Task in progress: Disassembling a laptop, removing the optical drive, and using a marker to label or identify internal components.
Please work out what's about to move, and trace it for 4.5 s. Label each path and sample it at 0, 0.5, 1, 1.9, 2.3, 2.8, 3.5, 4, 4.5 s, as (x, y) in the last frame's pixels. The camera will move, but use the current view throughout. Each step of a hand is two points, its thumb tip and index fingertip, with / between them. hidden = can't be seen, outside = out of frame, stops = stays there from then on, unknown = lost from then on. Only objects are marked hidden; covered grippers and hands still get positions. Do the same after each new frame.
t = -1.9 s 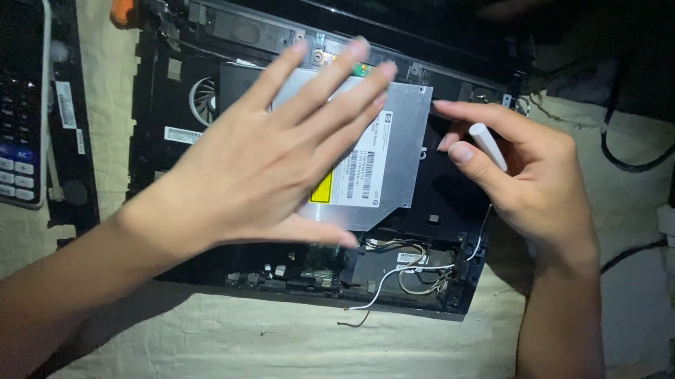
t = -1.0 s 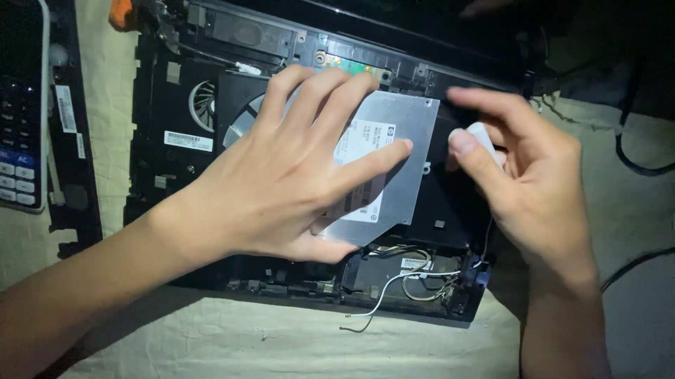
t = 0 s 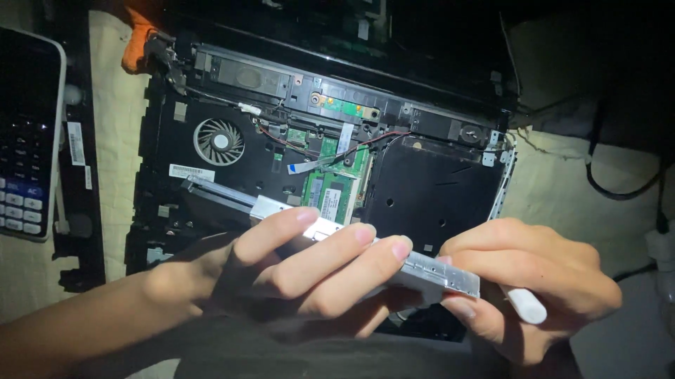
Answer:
silver optical drive: (337, 240) (343, 210) (372, 191) (341, 207) (334, 196) (330, 202) (325, 198) (329, 192) (329, 178)
white pen-shaped screwdriver: (522, 302) (452, 212) (497, 183) (479, 189) (485, 204) (632, 170) (538, 157) (502, 148) (495, 204)
left hand: (424, 302)/(409, 256) (375, 213)/(405, 208) (329, 271)/(308, 266) (329, 258)/(415, 253) (334, 243)/(391, 222) (273, 264)/(376, 230) (327, 287)/(375, 225) (352, 273)/(387, 210) (353, 272)/(386, 206)
right hand: (447, 288)/(447, 265) (420, 214)/(407, 190) (463, 182)/(425, 162) (440, 189)/(401, 175) (442, 195)/(420, 184) (588, 170)/(572, 165) (493, 151)/(493, 140) (483, 147)/(481, 144) (486, 208)/(473, 213)

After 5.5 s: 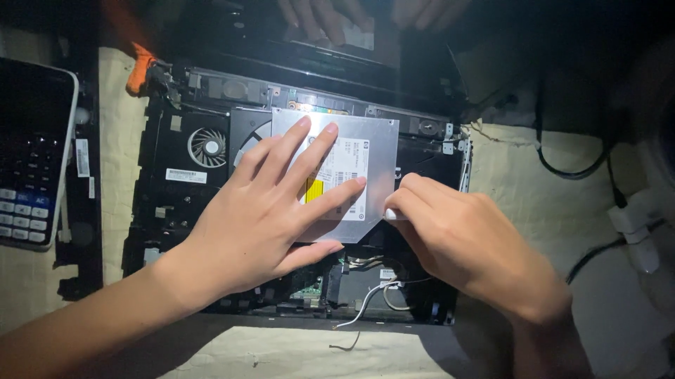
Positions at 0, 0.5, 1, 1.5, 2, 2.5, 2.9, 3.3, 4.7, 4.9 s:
white pen-shaped screwdriver: (393, 215) (424, 190) (501, 180) (439, 221) (423, 220) (421, 215) (413, 218) (413, 217) (394, 219) (413, 221)
left hand: (341, 248)/(358, 183) (340, 247)/(357, 182) (361, 287)/(394, 216) (364, 279)/(381, 217) (365, 271)/(381, 215) (363, 274)/(385, 214) (361, 274)/(383, 214) (359, 272)/(383, 214) stops
right hand: (391, 218)/(392, 218) (381, 213)/(401, 220) (470, 170)/(464, 187) (396, 215)/(420, 222) (383, 216)/(407, 217) (391, 207)/(402, 198) (405, 210)/(398, 201) (409, 208)/(395, 199) (405, 212)/(391, 213) (390, 208)/(396, 205)

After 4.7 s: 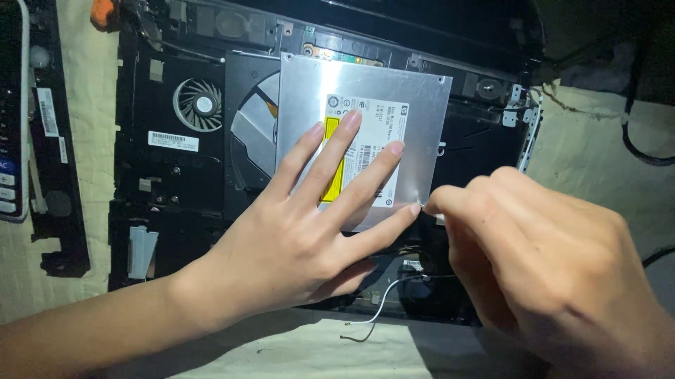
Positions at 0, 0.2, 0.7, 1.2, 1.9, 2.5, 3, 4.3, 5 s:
white pen-shaped screwdriver: (441, 217) (465, 219) (458, 219) (454, 219) (426, 211) (464, 230) (433, 210) (433, 218) (632, 145)
left hand: (375, 267)/(417, 204) (378, 264)/(418, 205) (370, 273)/(417, 208) (364, 280)/(416, 207) (360, 277)/(412, 207) (365, 273)/(412, 209) (370, 272)/(418, 206) (375, 264)/(397, 183) (376, 267)/(399, 183)
right hand: (458, 209)/(437, 207) (435, 199)/(442, 195) (466, 228)/(442, 206) (453, 219)/(440, 199) (433, 217)/(442, 226) (428, 215)/(441, 225) (457, 233)/(437, 222) (430, 222)/(437, 235) (583, 103)/(545, 110)

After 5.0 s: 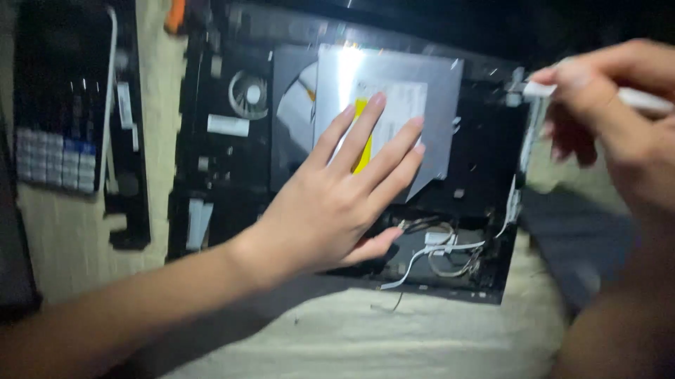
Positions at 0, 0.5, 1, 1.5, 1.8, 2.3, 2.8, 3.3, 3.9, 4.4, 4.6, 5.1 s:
white pen-shaped screwdriver: (612, 97) (568, 68) (585, 69) (586, 69) (581, 71) (584, 70) (589, 70) (608, 60) (574, 65) (573, 73) (569, 74) (576, 62)
left hand: (400, 232)/(418, 149) (414, 235)/(428, 145) (470, 79)/(464, 74) (457, 88)/(467, 70) (463, 83)/(473, 64) (481, 66)/(481, 69) (483, 76)/(480, 72) (452, 33)/(439, 33) (354, 129)/(320, 70) (332, 149)/(263, 71) (353, 163)/(320, 127) (316, 28)/outside
right hand: (567, 67)/(537, 79) (536, 46)/(552, 43) (558, 47)/(563, 54) (567, 43)/(565, 47) (558, 47)/(561, 49) (563, 46)/(563, 50) (568, 46)/(569, 51) (599, 38)/(594, 42) (561, 48)/(569, 51) (557, 58)/(573, 59) (553, 56)/(566, 61) (560, 36)/(566, 44)

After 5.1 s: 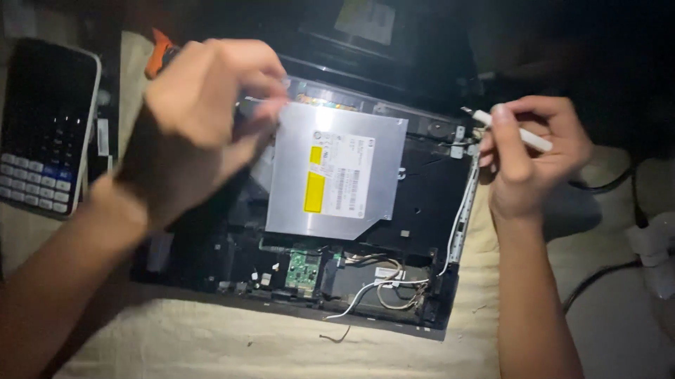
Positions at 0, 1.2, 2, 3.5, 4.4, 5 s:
white pen-shaped screwdriver: (512, 130) (500, 137) (483, 142) (476, 284) (459, 263) (452, 262)
left hand: (278, 93)/(270, 75) (307, 91)/(314, 38) (331, 139)/(338, 106) (369, 279)/(374, 260) (365, 280)/(366, 262) (354, 273)/(360, 260)
right hand: (498, 106)/(504, 113) (486, 115)/(493, 117) (468, 125)/(472, 137) (450, 264)/(466, 260) (442, 245)/(451, 240) (442, 246)/(455, 242)

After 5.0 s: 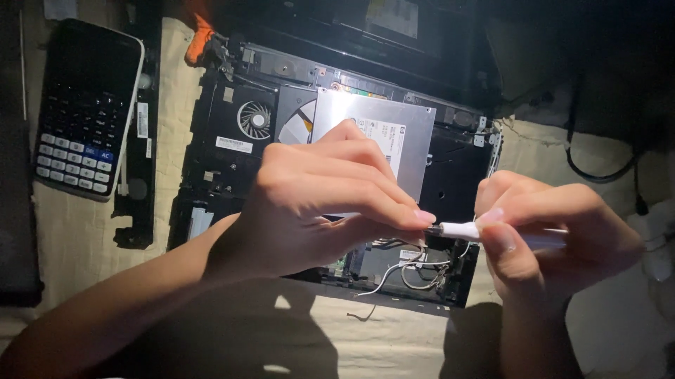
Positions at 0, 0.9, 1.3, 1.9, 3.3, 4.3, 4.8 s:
white pen-shaped screwdriver: (498, 234) (488, 232) (492, 233) (475, 220) (476, 222) (477, 231) (474, 230)
left hand: (419, 239)/(423, 228) (419, 244)/(420, 229) (418, 248)/(425, 233) (415, 242)/(424, 227) (405, 222)/(412, 209) (407, 242)/(414, 222) (407, 257)/(419, 209)
right hand: (490, 218)/(499, 217) (483, 217)/(491, 217) (488, 217)/(496, 214) (471, 206)/(469, 209) (472, 206)/(477, 203) (479, 216)/(469, 220) (476, 213)/(468, 218)

